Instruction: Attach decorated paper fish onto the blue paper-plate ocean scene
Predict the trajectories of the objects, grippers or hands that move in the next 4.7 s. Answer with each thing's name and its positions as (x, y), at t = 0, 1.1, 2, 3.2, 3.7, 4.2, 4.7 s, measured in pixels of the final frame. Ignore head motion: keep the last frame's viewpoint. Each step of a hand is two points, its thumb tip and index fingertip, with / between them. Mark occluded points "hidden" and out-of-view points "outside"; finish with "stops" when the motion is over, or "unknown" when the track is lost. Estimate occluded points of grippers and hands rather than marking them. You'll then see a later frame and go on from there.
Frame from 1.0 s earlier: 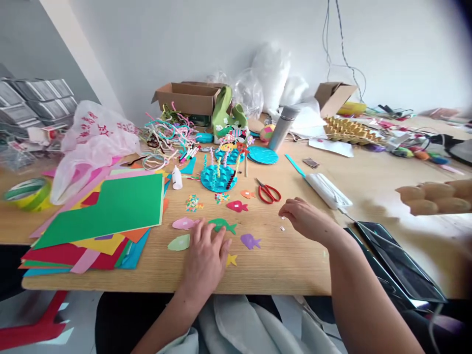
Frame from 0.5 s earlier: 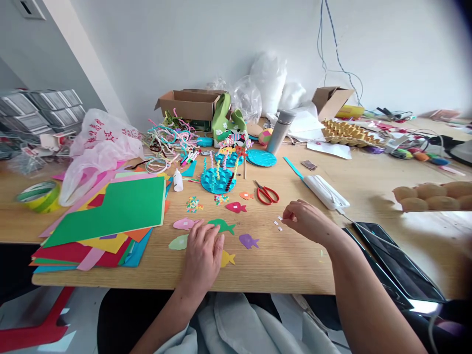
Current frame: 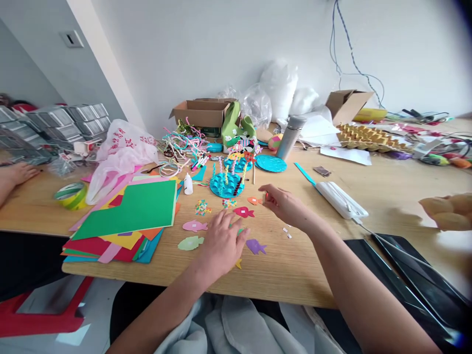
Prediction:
right hand: (265, 201)/(256, 193) (254, 214)/(250, 218) stops

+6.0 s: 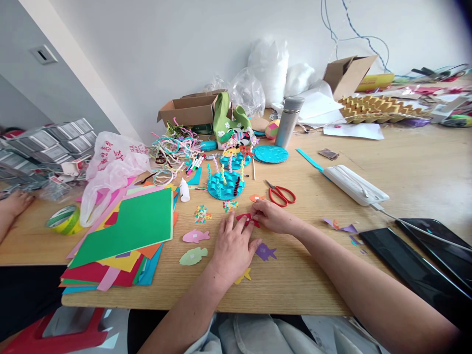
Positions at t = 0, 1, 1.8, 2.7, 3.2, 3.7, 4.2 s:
left hand: (260, 239)/(255, 223) (260, 240)/(254, 222) (261, 241)/(255, 223) (258, 236)/(251, 221) (255, 233)/(252, 223) (254, 230)/(253, 224) (256, 233)/(255, 222)
right hand: (258, 217)/(257, 222) (257, 217)/(257, 222) (259, 218)/(256, 222) (257, 214)/(256, 216) (254, 209)/(255, 211) stops

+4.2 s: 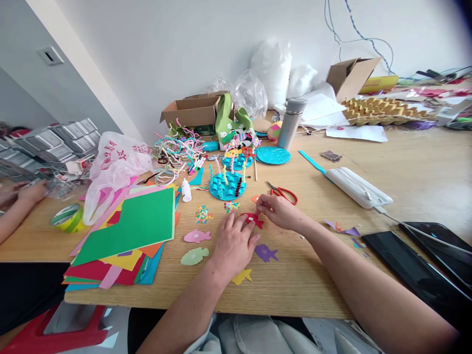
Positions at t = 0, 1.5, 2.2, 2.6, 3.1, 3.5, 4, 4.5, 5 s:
right hand: (261, 209)/(259, 212) (261, 217)/(255, 220) stops

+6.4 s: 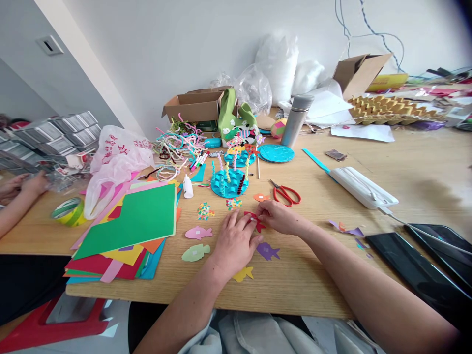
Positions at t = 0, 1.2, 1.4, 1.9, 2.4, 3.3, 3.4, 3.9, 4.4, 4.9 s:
right hand: (262, 217)/(259, 221) (263, 216)/(260, 221) (263, 217)/(260, 221) (263, 216)/(261, 220) (262, 217)/(261, 220) (261, 217)/(261, 221) (261, 218)/(262, 222) (274, 214)/(274, 216) (312, 220)/(311, 224) (320, 222)/(309, 227)

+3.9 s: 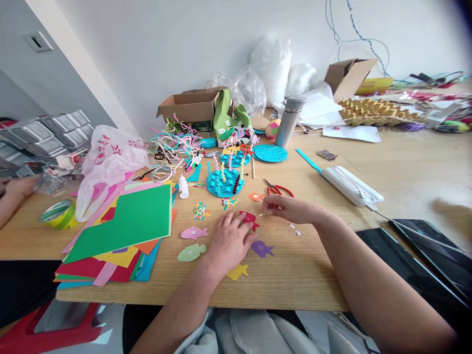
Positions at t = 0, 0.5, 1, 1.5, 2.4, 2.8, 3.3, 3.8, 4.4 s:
small orange paper fish: (255, 198) (255, 198) (255, 198) (255, 198) (255, 209) (257, 209) (253, 211) stops
left hand: (256, 234)/(254, 227) (256, 235)/(254, 227) (255, 234)/(254, 227) (254, 232)/(253, 225) (260, 229)/(254, 217) (267, 224)/(261, 211) (263, 225)/(257, 215) stops
right hand: (268, 213)/(267, 215) (304, 218)/(303, 222) (311, 220)/(301, 224) (276, 203)/(275, 210) (266, 202)/(262, 208) (260, 198)/(258, 200) (262, 208)/(258, 211) stops

